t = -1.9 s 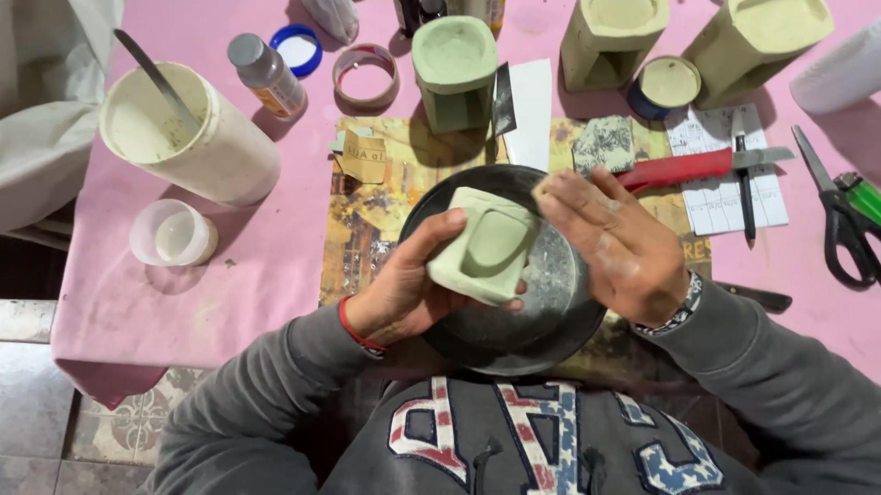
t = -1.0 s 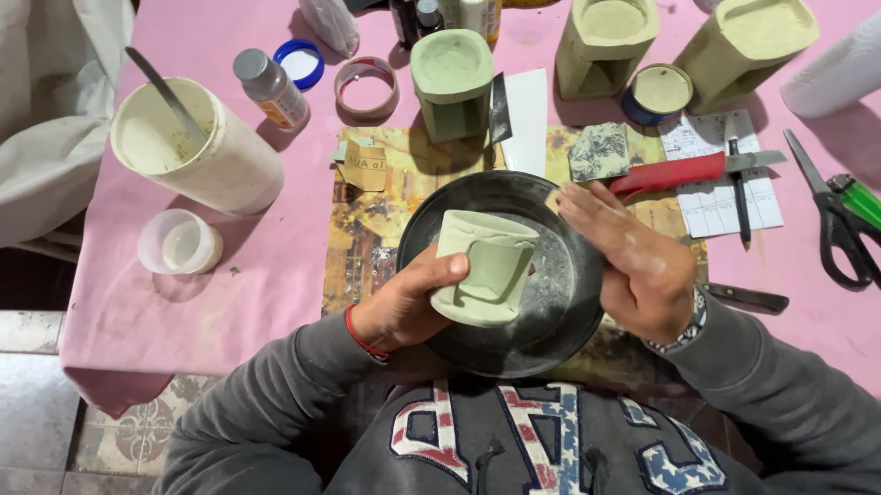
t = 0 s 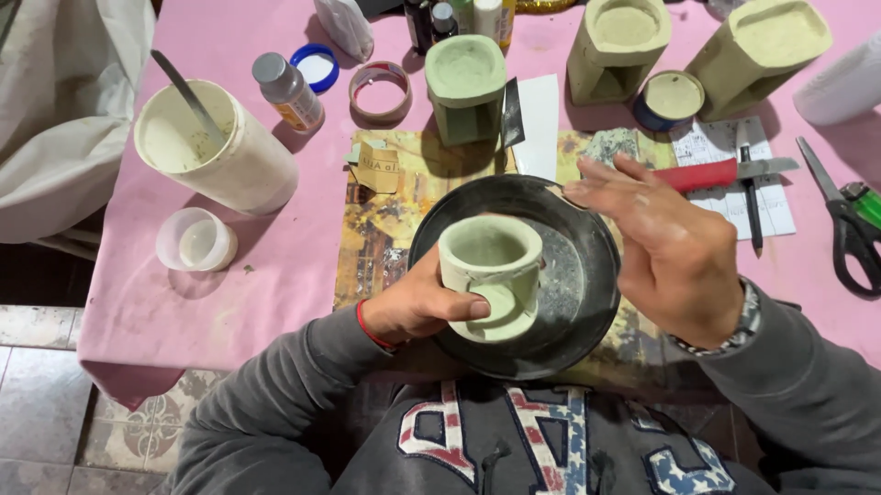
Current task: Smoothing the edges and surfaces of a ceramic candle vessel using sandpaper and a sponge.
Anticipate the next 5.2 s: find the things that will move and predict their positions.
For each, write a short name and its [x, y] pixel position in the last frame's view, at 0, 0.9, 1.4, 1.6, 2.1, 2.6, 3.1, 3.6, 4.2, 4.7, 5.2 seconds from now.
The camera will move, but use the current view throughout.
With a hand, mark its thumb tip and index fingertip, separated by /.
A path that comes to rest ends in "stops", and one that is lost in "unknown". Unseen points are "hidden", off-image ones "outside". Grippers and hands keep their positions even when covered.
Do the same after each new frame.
pale green round ceramic candle vessel: [490, 275] [493, 288] [509, 299] [518, 309] [493, 305] [499, 310] [512, 324] [491, 321] [503, 327] [491, 313] [487, 306]
small folded piece of tan sandpaper: [557, 191] [508, 263] [485, 244] [498, 242] [531, 236] [520, 256] [513, 266] [532, 279] [507, 264] [527, 272] [521, 273]
left hand: [488, 310]/[526, 237] [494, 321]/[524, 245] [503, 329]/[541, 275] [508, 340]/[539, 288] [474, 327]/[532, 276] [455, 279]/[515, 267] [476, 303]/[519, 274] [450, 295]/[504, 277] [470, 303]/[518, 276] [462, 281]/[507, 274] [467, 264]/[506, 276]
right hand: [626, 208]/[583, 188] [599, 274]/[526, 263] [534, 247]/[479, 235] [526, 264]/[461, 251] [597, 254]/[545, 238] [605, 314]/[533, 254] [574, 325]/[530, 266] [611, 333]/[544, 275] [581, 290]/[524, 255] [614, 321]/[548, 276] [607, 315]/[545, 290]

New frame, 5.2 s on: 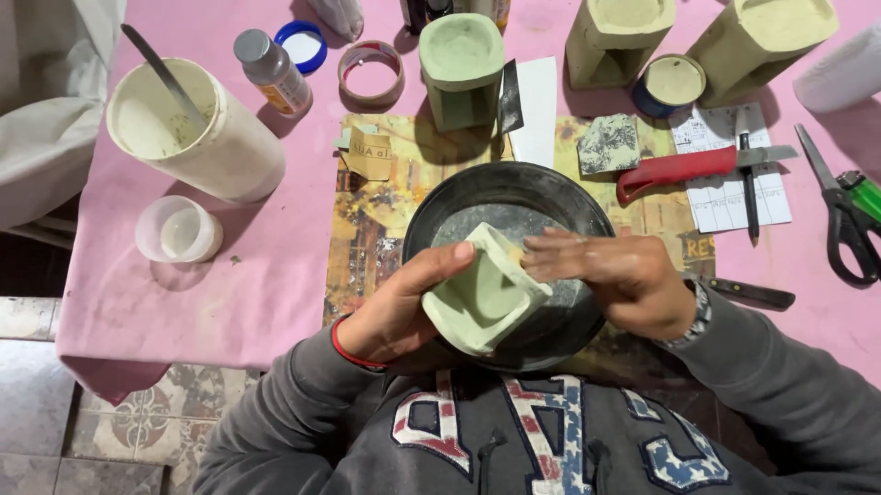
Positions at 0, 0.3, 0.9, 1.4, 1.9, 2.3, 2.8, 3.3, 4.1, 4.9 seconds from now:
pale green round ceramic candle vessel: [485, 290] [478, 267] [490, 231] [491, 278] [503, 242] [501, 236] [496, 234] [493, 230] [484, 223] [469, 218]
small folded piece of tan sandpaper: [519, 256] [546, 235] [532, 256] [522, 262] [555, 257] [552, 230] [553, 232] [558, 249] [552, 238] hidden
left hand: [464, 246]/[503, 259] [465, 274]/[484, 232] [508, 279]/[490, 184] [484, 276]/[509, 242] [513, 286]/[522, 236] [494, 262]/[525, 253] [494, 263]/[523, 260] [487, 263]/[526, 257] [477, 258]/[518, 242] [481, 262]/[465, 191]
right hand: [607, 298]/[545, 273] [617, 258]/[581, 256] [565, 282]/[532, 252] [586, 294]/[543, 275] [561, 258]/[524, 243] [563, 223]/[528, 228] [553, 230]/[520, 228] [559, 256]/[530, 241] [554, 247]/[526, 228] [581, 274]/[558, 233]

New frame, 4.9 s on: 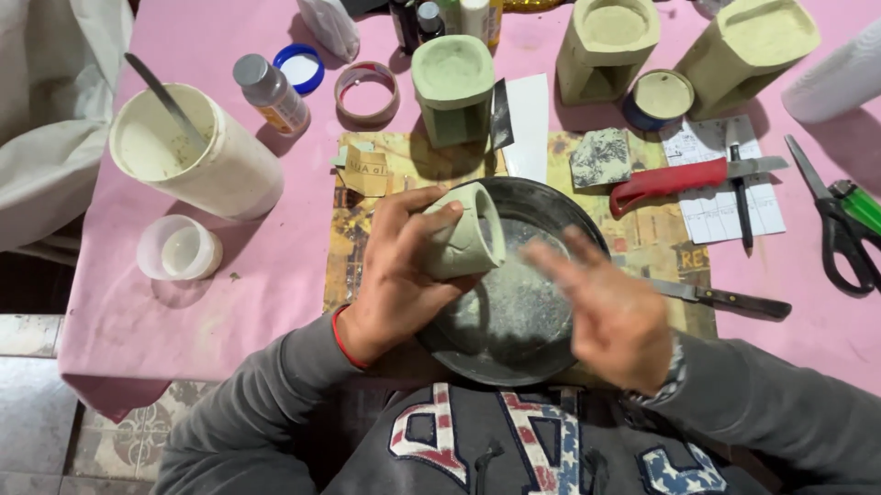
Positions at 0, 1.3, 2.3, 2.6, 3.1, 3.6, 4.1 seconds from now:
pale green round ceramic candle vessel: [461, 234] [491, 255] [489, 272] [487, 273] [484, 271] [481, 272] [472, 265]
small folded piece of tan sandpaper: hidden [599, 225] [536, 250] [528, 240] [527, 270] [527, 271] [548, 262]
left hand: [474, 277]/[456, 208] [452, 229]/[511, 212] [487, 274]/[498, 237] [489, 270]/[493, 240] [488, 276]/[493, 238] [485, 276]/[489, 241] [466, 247]/[480, 232]
right hand: [570, 286]/[547, 247] [595, 224]/[619, 222] [555, 254]/[557, 244] [543, 238]/[557, 241] [539, 273]/[551, 264] [539, 274]/[551, 266] [565, 263]/[572, 256]

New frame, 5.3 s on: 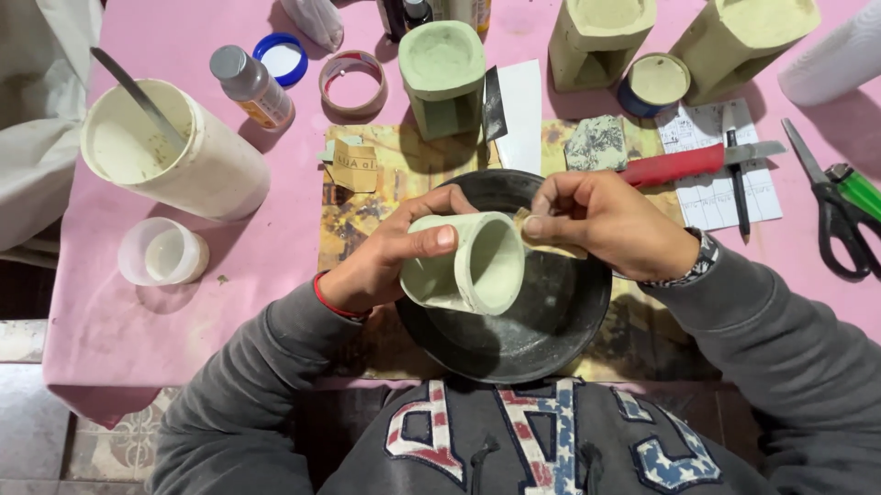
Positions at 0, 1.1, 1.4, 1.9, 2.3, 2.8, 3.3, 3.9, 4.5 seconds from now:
pale green round ceramic candle vessel: [464, 263] [464, 242] [463, 245] [461, 248] [468, 249] [461, 250] [463, 253] [450, 244] [450, 234]
small folded piece of tan sandpaper: [545, 239] [534, 231] [538, 276] [521, 258] [534, 282] [511, 231] [538, 275] [563, 185] [551, 248]
left hand: [450, 236]/[472, 231] [455, 206]/[465, 209] [487, 274]/[466, 211] [480, 266]/[463, 214] [487, 279]/[469, 219] [481, 261]/[461, 218] [480, 265]/[461, 221] [445, 213]/[449, 208] [434, 193]/[453, 198]
right hand: [533, 226]/[535, 224] [525, 220]/[540, 219] [519, 262]/[537, 259] [511, 248]/[531, 251] [515, 271]/[524, 265] [512, 238]/[530, 231] [511, 257]/[533, 259] [574, 191]/[590, 187] [553, 242]/[557, 236]

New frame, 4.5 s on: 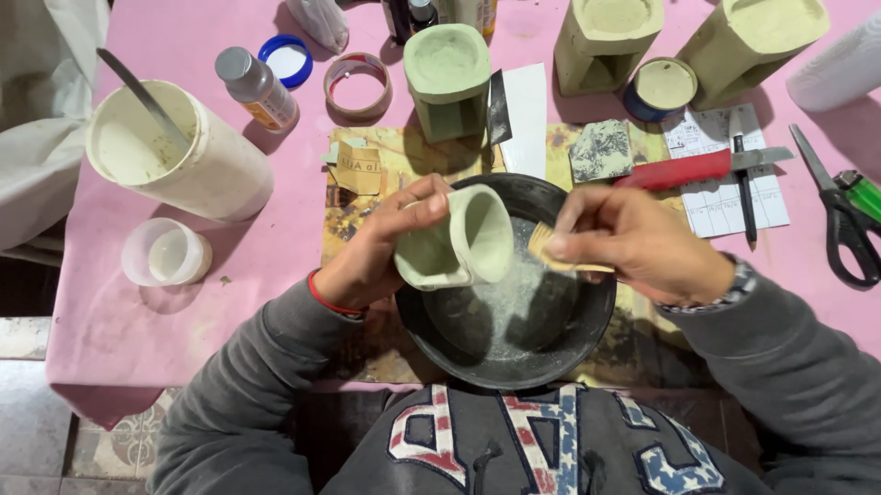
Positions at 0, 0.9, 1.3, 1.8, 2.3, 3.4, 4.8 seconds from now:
pale green round ceramic candle vessel: [456, 238] [466, 222] [475, 237] [468, 242] [468, 242] [472, 231] [475, 220]
small folded piece of tan sandpaper: [556, 253] [568, 204] [540, 220] hidden hidden [516, 249] [472, 250]
left hand: [440, 197]/[459, 203] [406, 156]/[479, 174] [429, 149]/[491, 189] [459, 186]/[488, 198] [467, 191]/[480, 196] [472, 217]/[458, 185] [427, 193]/[484, 197]
right hand: [559, 247]/[562, 241] [594, 227]/[587, 206] [572, 229]/[572, 213] [534, 290]/[488, 268] [528, 283]/[481, 269] [562, 241]/[536, 240] [516, 270]/[484, 249]

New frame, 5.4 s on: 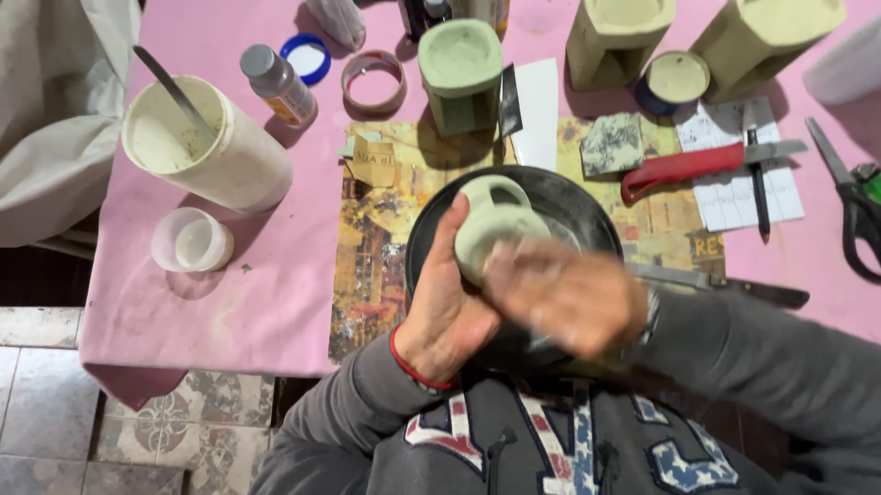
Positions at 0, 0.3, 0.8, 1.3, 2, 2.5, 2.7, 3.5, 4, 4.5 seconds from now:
pale green round ceramic candle vessel: [498, 230] [502, 239] [498, 241] [499, 241] [500, 240] [499, 244] [502, 246] [492, 243] [484, 240] [462, 218]
small folded piece of tan sandpaper: [490, 257] [498, 259] [505, 239] [496, 269] [500, 269] [497, 263] [494, 282] [517, 252] [532, 233] [562, 210]
left hand: [460, 203]/[511, 214] [465, 209]/[514, 217] [456, 210]/[500, 215] [462, 212]/[514, 221] [460, 210]/[517, 220] [461, 214]/[512, 221] [462, 214]/[514, 220] [446, 213]/[490, 213] [436, 213]/[489, 211] [437, 218]/[471, 190]
right hand: [529, 284]/[504, 263] [546, 296]/[508, 279] [532, 275]/[510, 265] [521, 272]/[505, 267] [527, 283]/[509, 274] [529, 302]/[500, 294] [534, 316]/[503, 299] [538, 299]/[514, 287] [544, 287]/[521, 271] [588, 258]/[555, 243]

